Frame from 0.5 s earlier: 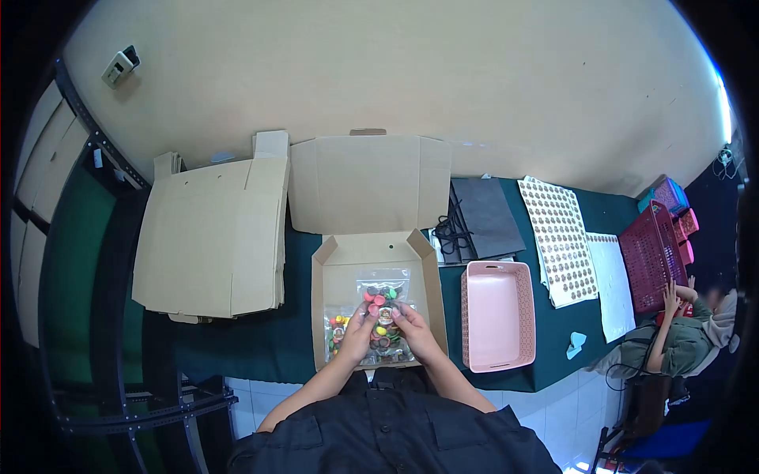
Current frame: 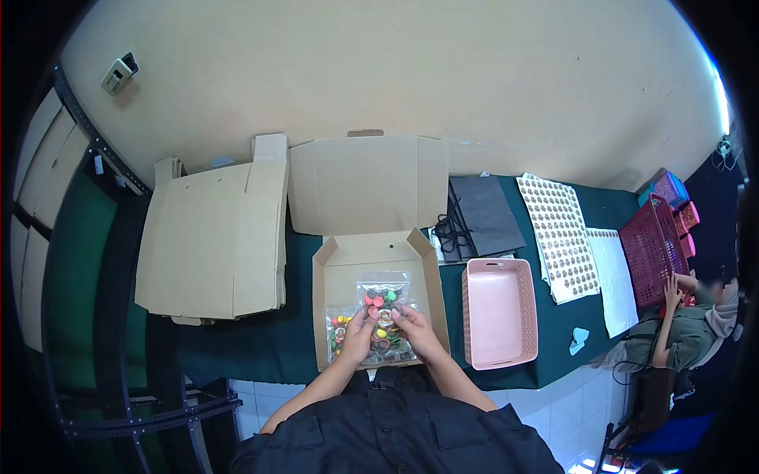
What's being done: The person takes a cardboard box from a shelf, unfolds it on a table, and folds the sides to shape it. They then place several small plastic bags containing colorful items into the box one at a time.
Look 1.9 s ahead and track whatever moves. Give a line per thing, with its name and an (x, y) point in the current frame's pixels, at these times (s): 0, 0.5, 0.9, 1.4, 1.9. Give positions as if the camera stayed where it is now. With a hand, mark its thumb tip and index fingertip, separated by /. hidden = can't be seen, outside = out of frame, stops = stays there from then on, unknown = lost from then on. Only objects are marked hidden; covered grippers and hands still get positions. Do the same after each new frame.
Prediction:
left hand: (375, 311)/(382, 304) (396, 328)/(389, 309) (389, 318)/(385, 307) (394, 325)/(384, 306) (386, 321)/(382, 308)

